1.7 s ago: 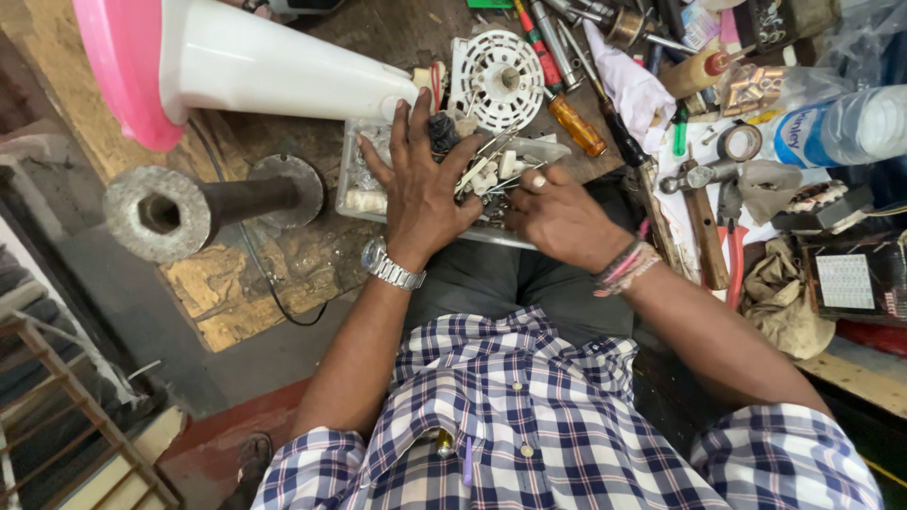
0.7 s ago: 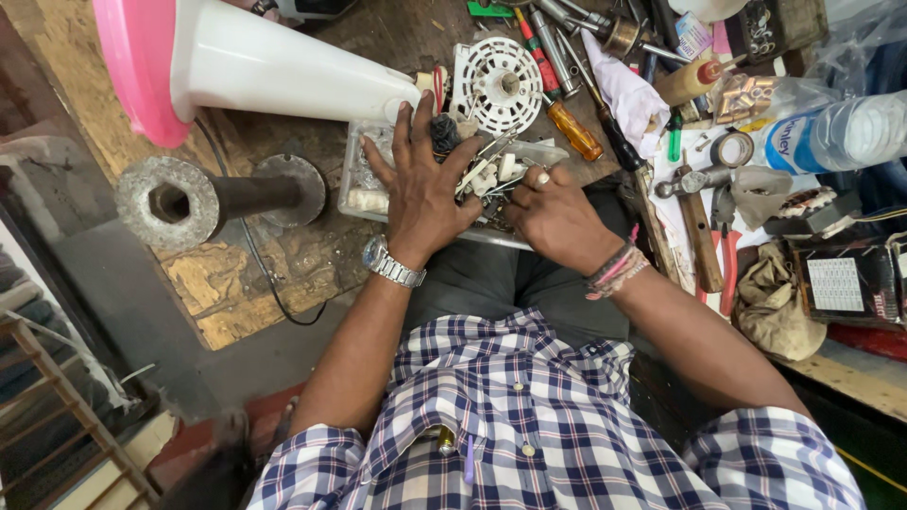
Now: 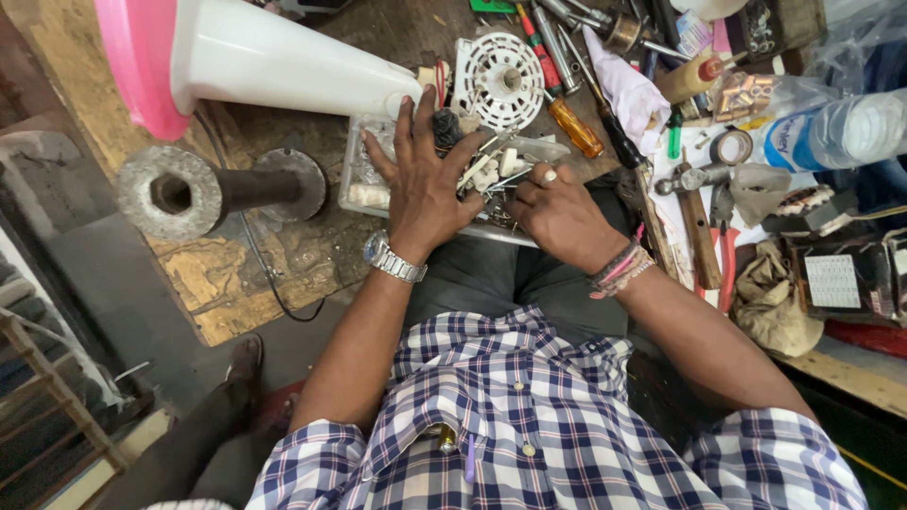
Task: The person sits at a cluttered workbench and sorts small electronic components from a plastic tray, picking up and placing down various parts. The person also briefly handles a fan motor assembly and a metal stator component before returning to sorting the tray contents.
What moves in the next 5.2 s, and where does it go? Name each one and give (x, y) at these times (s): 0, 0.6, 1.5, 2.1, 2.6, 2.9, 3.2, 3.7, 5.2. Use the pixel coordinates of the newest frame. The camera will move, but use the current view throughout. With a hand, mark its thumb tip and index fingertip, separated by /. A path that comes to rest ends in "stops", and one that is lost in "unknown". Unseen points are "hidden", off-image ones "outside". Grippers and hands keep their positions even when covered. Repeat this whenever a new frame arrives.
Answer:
right hand: (522, 219)/(514, 209) (515, 211)/(510, 200) (531, 217)/(520, 204) (514, 229)/(511, 223) (505, 222)/(506, 220) (515, 229)/(519, 217) (521, 193)/(525, 176) (517, 226)/(508, 222) (522, 222)/(516, 220)

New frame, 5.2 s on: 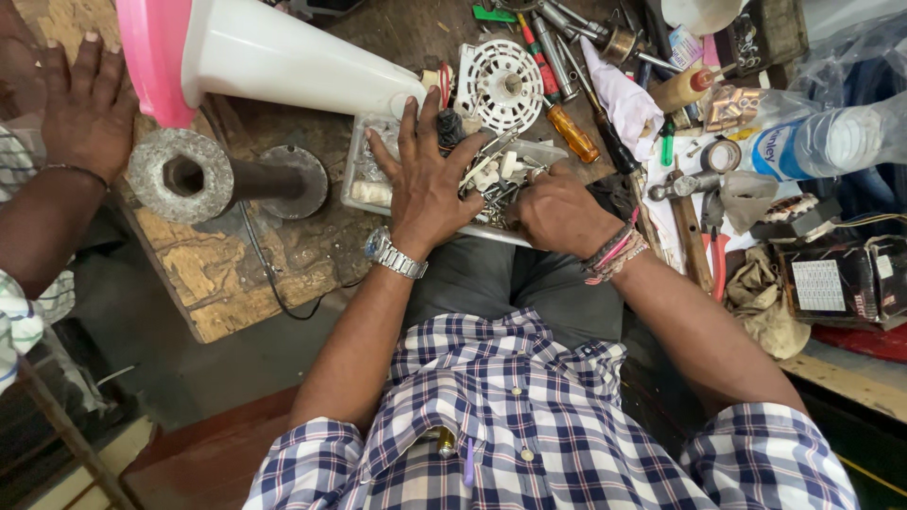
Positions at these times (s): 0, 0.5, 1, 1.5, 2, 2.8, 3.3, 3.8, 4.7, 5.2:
right hand: (524, 222)/(519, 220) (512, 215)/(515, 213) (509, 216)/(521, 218) (508, 217)/(519, 218) (549, 221)/(536, 211) (517, 215)/(514, 207) (510, 215)/(518, 214) stops

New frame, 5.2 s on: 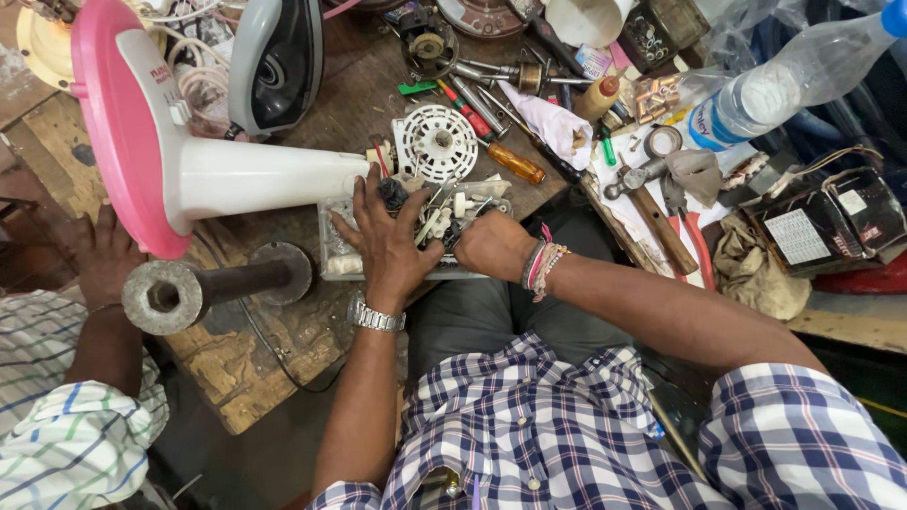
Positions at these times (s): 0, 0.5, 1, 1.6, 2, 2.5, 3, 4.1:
round brown metal washer: hidden hidden hidden hidden hidden (471, 259) (449, 247) (449, 247)
right hand: (474, 256)/(482, 256) (472, 256)/(481, 257) (477, 245)/(480, 233) (490, 253)/(482, 238) (495, 252)/(487, 253) (488, 231)/(488, 226) (487, 225)/(496, 214) (469, 191)/(468, 176)

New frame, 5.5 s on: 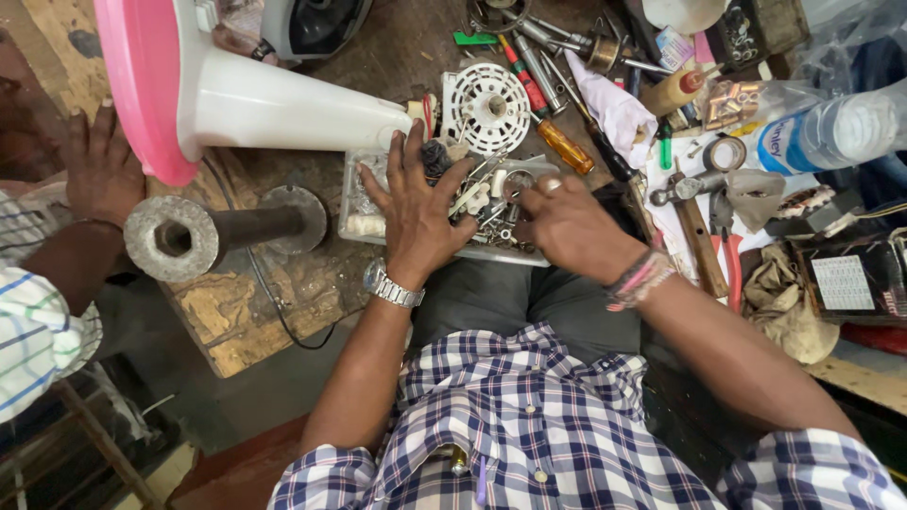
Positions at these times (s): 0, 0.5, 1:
right hand: (534, 241)/(532, 234) (522, 231)/(497, 222) (518, 246)/(509, 239)

